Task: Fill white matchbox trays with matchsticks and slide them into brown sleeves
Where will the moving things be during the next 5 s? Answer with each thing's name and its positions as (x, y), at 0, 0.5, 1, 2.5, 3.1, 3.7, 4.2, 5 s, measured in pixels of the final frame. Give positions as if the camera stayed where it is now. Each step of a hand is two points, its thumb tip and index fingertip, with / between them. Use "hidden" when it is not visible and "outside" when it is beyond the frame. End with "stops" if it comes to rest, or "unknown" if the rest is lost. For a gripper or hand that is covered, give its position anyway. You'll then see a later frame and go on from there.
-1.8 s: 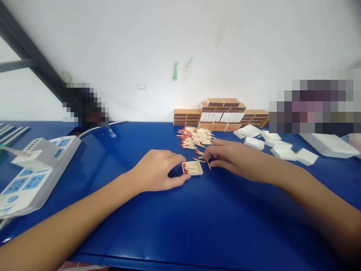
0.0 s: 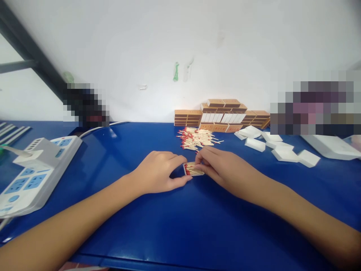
right hand: (197, 165)/(200, 168) (202, 166)/(203, 171) (201, 164)/(201, 169) (198, 165)/(200, 167) (198, 166)/(200, 170) (217, 160)/(222, 163) (198, 167)/(200, 172) (199, 169)/(200, 173)

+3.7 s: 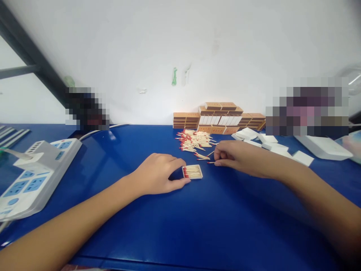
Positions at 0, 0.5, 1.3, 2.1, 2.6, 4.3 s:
right hand: (215, 162)/(220, 164) (197, 169)/(199, 173) (198, 170)/(198, 174) (207, 157)/(209, 159) (205, 158)/(210, 162) unknown

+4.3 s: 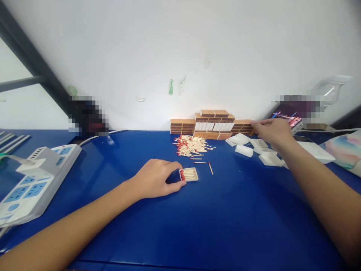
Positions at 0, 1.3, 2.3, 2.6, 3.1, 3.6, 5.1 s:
white matchbox tray: (188, 175) (184, 154) (183, 156) (184, 154) (186, 160) (186, 160) hidden
brown matchbox sleeve: hidden (198, 146) (199, 149) (199, 148) (201, 153) (201, 155) (183, 117)
left hand: (184, 182)/(183, 171) (179, 162)/(178, 151) (179, 164)/(178, 153) (181, 165)/(178, 154) (183, 170)/(181, 158) (186, 172)/(189, 156) (182, 122)/(180, 121)

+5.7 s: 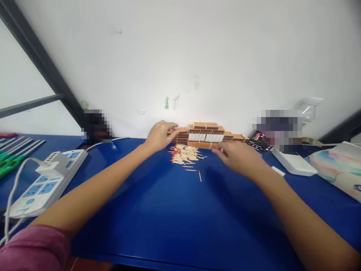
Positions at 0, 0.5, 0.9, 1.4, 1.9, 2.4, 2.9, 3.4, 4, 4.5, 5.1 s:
white matchbox tray: (230, 159) (228, 159) (187, 170) (175, 185) (176, 180) (177, 182) (178, 182) (177, 182) (178, 180) (177, 179) (177, 177)
red-tipped matchstick: (200, 176) (200, 176) (200, 176) (200, 176) (199, 177) (179, 181) (178, 179) hidden hidden hidden hidden
red-tipped matchstick: (191, 170) (191, 170) (191, 170) (191, 170) (191, 170) (191, 170) (176, 173) (178, 185) hidden hidden hidden
left hand: (177, 133)/(178, 128) (164, 163)/(166, 160) (177, 185)/(177, 167) (174, 197)/(171, 182) (176, 189)/(171, 178) (176, 189)/(173, 183) (174, 189)/(175, 181) (172, 187)/(174, 179) (174, 186)/(174, 178) (174, 184)/(173, 176) (174, 183)/(173, 175)
right hand: (217, 150)/(220, 153) (230, 164)/(234, 165) (195, 177)/(195, 180) (204, 166)/(199, 169) (197, 172)/(207, 176) (182, 181)/(184, 185) (180, 171)/(183, 174) (185, 171)/(187, 174) (191, 167)/(193, 166) (193, 164)/(195, 166) (183, 175)/(184, 178)

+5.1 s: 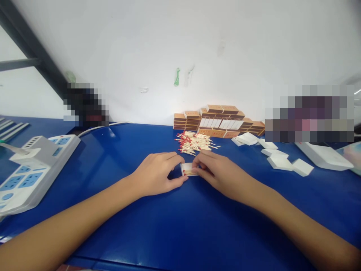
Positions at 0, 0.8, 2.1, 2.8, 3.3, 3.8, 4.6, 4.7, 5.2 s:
red-tipped matchstick: hidden (192, 160) (192, 160) (192, 161) (191, 174) hidden hidden hidden hidden
right hand: (196, 167)/(197, 171) (199, 156)/(203, 159) (196, 174)/(201, 179) (198, 160)/(201, 161) (198, 156)/(199, 156) (194, 154)/(191, 156) (196, 163)/(194, 166) (197, 159)/(197, 161) (197, 159)/(198, 162)

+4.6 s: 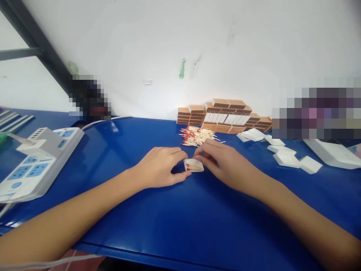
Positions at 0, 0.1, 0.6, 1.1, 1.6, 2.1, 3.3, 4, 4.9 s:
red-tipped matchstick: hidden hidden hidden (195, 142) (197, 152) (194, 164) (193, 163) hidden hidden
right hand: (199, 158)/(198, 161) (201, 154)/(200, 156) (200, 154)/(202, 157) (194, 144)/(197, 149) (204, 153)/(205, 156) (202, 163)/(202, 163) (199, 163)/(202, 166) (197, 165)/(199, 169) (195, 164)/(196, 167)

